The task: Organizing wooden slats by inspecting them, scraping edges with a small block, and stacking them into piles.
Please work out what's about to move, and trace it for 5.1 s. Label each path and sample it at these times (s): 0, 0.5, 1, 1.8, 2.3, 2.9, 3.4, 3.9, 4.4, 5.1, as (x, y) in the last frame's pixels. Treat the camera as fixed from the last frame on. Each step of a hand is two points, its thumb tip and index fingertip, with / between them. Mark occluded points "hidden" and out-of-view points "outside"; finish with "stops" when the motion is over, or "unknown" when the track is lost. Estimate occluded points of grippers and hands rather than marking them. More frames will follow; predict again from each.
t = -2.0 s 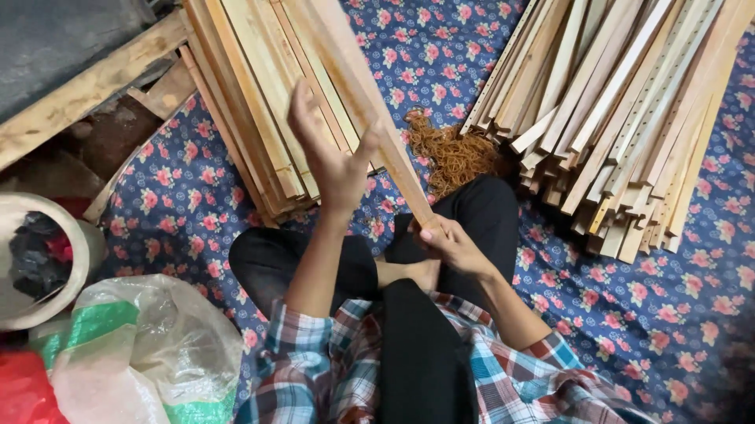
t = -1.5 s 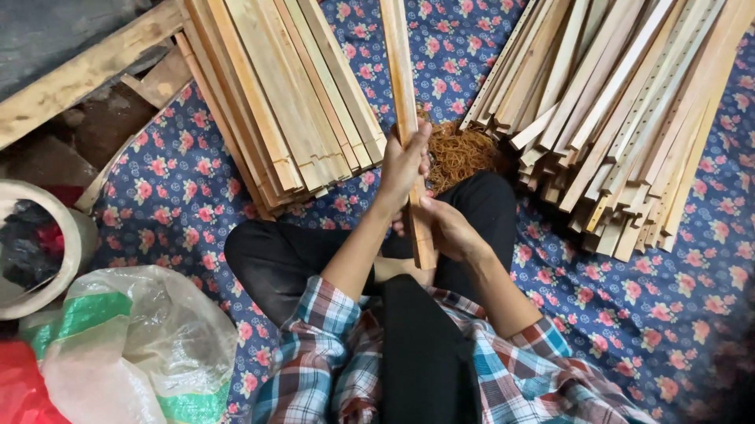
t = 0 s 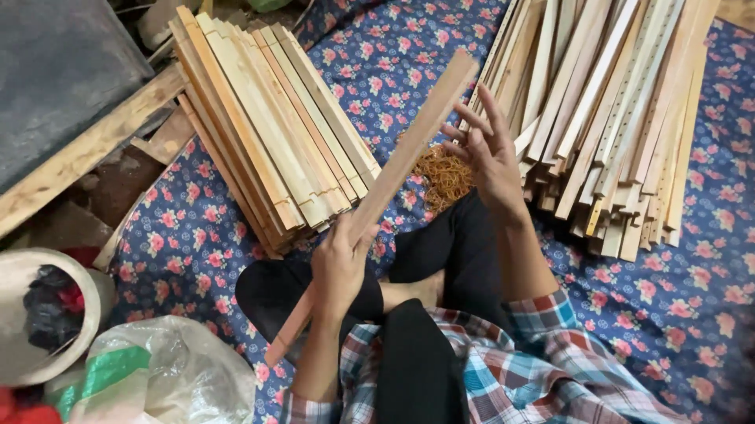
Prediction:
pinkish wooden slat bundle: (375, 203) (374, 246) (358, 245) (362, 258) (364, 268) (352, 271) (353, 302) (209, 236) (349, 142) (324, 112)
orange rubber band: hidden hidden hidden (420, 212) (447, 190) (418, 220) (437, 228) (428, 275) (417, 254) hidden
left hand: (379, 230)/(356, 220) (379, 263)/(361, 249) (388, 204)/(389, 212) (399, 214)/(401, 219) (401, 229)/(404, 231) (380, 223)/(383, 229) (407, 257)/(409, 254) (388, 265)/(378, 266) (423, 231)/(400, 216) (400, 207)/(386, 199)
right hand: (473, 129)/(485, 88) (445, 149)/(453, 125) (418, 176)/(410, 175) (407, 204)/(408, 193) (458, 178)/(456, 179) (472, 250)/(469, 273) (472, 199)/(458, 189) (430, 286)/(431, 288) (416, 259)/(413, 264) (381, 236)/(390, 216)

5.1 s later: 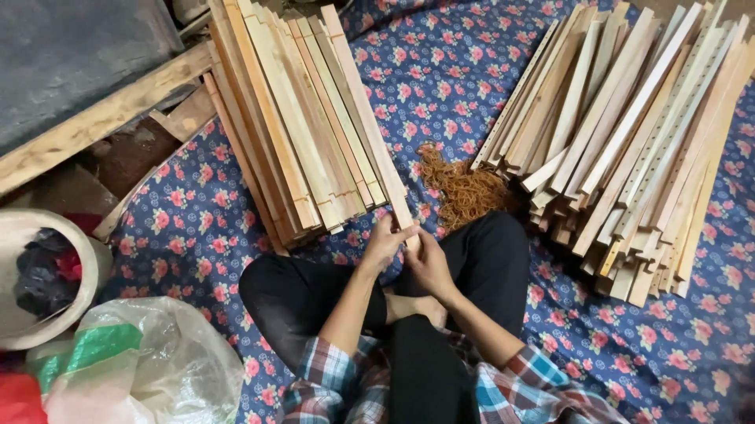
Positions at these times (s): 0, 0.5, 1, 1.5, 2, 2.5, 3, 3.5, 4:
pinkish wooden slat bundle: (368, 124) (345, 101) (344, 95) (349, 120) stops
grey and tan wooden slat pair: hidden hidden (531, 103) (538, 106) (514, 127) (502, 86) (476, 145) (454, 182) (417, 272)
left hand: (424, 228)/(409, 217) (401, 174)/(371, 167) (401, 182)/(368, 172) (478, 208)/(461, 200) (493, 185)/(481, 179) (486, 157)/(474, 148) (464, 179)/(453, 193) (446, 216)/(438, 212) (356, 330)/(361, 318)
right hand: (401, 254)/(412, 235) (367, 189)/(371, 173) (385, 200)/(390, 185) (479, 187)/(492, 191) (463, 214)/(464, 212) (510, 169)/(520, 164) (477, 211)/(479, 204) (442, 253)/(453, 269) (473, 198)/(462, 203)

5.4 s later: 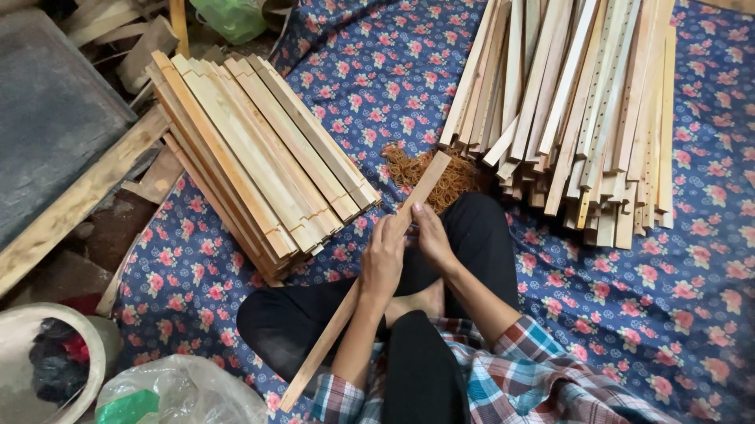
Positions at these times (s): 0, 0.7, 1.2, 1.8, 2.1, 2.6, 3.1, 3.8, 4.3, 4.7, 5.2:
grey and tan wooden slat pair: (368, 277) (366, 273) (369, 267) (349, 276) (354, 277) (351, 281) (347, 294) (332, 296) (350, 316) (260, 320) (218, 181)
orange rubber band: hidden hidden hidden hidden (408, 213) (408, 218) (432, 183) (397, 225) (407, 231) (420, 255) hidden
left hand: (404, 240)/(394, 218) (398, 238)/(391, 217) (405, 210)/(403, 203) (377, 219)/(380, 219) (386, 218)/(389, 218) (386, 221)/(391, 216) (385, 237)/(391, 231) (368, 215)/(371, 224) (391, 243)/(389, 242) (389, 268)/(387, 269) (399, 265)/(378, 254)
right hand: (416, 205)/(406, 208) (412, 204)/(403, 211) (419, 195)/(404, 205) (406, 205)/(409, 203) (408, 212)/(410, 208) (421, 198)/(420, 205) (444, 174)/(438, 163) (417, 242)/(418, 253) (434, 211)/(429, 197) (427, 248)/(422, 235) (402, 277)/(396, 270)

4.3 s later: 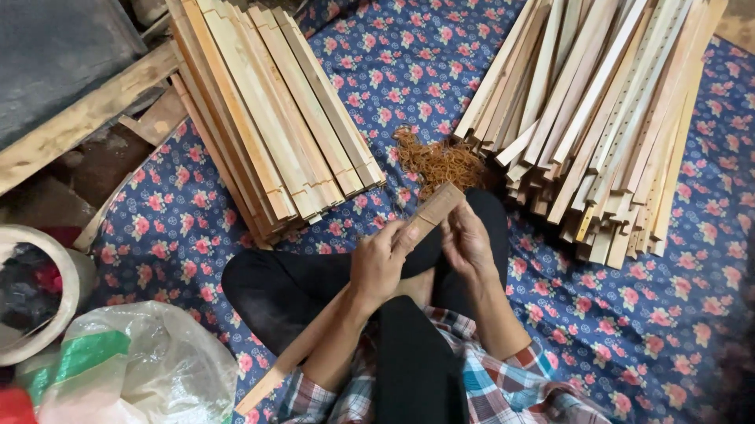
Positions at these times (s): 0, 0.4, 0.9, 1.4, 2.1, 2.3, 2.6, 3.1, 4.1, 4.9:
grey and tan wooden slat pair: (354, 294) (267, 282) (245, 133) (314, 109) (345, 128) (376, 199) (379, 254) (379, 261) (357, 273) (356, 284)
orange rubber band: (426, 220) (437, 246) hidden hidden hidden hidden hidden hidden hidden hidden
left hand: (413, 229)/(408, 228) (407, 253)/(401, 254) (412, 253)/(392, 238) (440, 230)/(446, 183) (369, 123)/(362, 125) (406, 205)/(372, 176) (403, 254)/(383, 237) (404, 260)/(381, 238) (395, 211)/(392, 217) (406, 213)/(403, 216)
right hand: (455, 206)/(452, 191) (445, 241)/(442, 227) (413, 265)/(407, 257) (401, 281)/(396, 267) (378, 286)/(366, 255) (450, 172)/(444, 150) (461, 164)/(465, 138) (481, 167)/(471, 151) (409, 206)/(415, 206) (446, 190)/(446, 184)

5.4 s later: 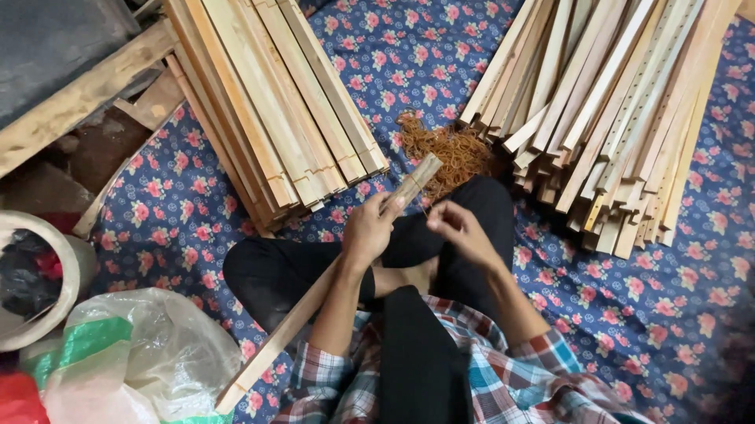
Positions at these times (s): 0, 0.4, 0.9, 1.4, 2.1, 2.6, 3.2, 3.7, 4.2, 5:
grey and tan wooden slat pair: (336, 277) (341, 289) (272, 288) (255, 144) (293, 58) (298, 59) (301, 58) (323, 73) stops
orange rubber band: (422, 197) (436, 209) (431, 248) hidden hidden hidden hidden hidden hidden hidden
left hand: (402, 201)/(394, 200) (405, 208)/(400, 206) (401, 252)/(405, 256) (407, 263)/(389, 254) (380, 146)/(379, 139) (372, 142)/(356, 130) (347, 140)/(346, 130) (446, 153)/(444, 143) (451, 132)/(448, 139) (458, 134)/(456, 130)
right hand: (428, 228)/(430, 221) (462, 212)/(467, 183) (438, 246)/(431, 233) (410, 284)/(410, 279) (365, 191)/(371, 174) (328, 150)/(329, 127) (349, 174)/(348, 151) (457, 148)/(462, 142) (451, 142)/(454, 147) (466, 135)/(473, 138)

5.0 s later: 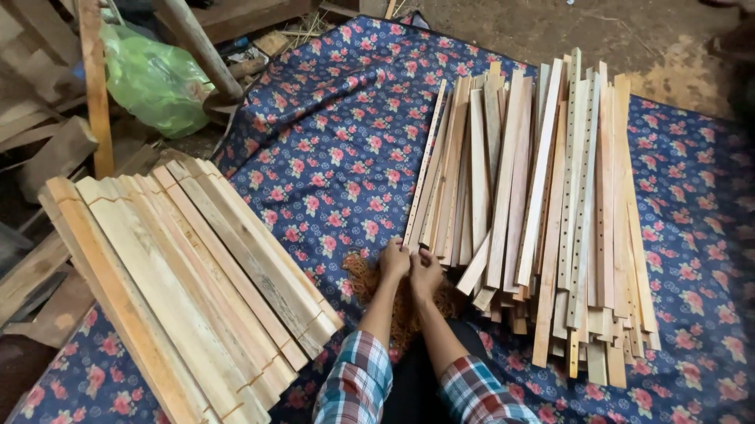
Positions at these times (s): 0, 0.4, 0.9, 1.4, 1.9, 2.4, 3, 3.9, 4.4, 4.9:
pale wooden slat pair: (429, 165) (425, 171) (407, 255) outside outside outside outside outside outside outside
left hand: (405, 248)/(402, 241) (414, 240)/(406, 245) (391, 330)/(378, 332) outside outside outside/(346, 405) outside/(346, 405) outside outside outside
right hand: (414, 252)/(422, 250) (411, 249)/(415, 246) (407, 294)/(399, 302) (379, 326)/(375, 324) (367, 373)/(368, 361) (406, 364)/(371, 364) (383, 378)/(372, 368) (378, 373)/(376, 362) stops

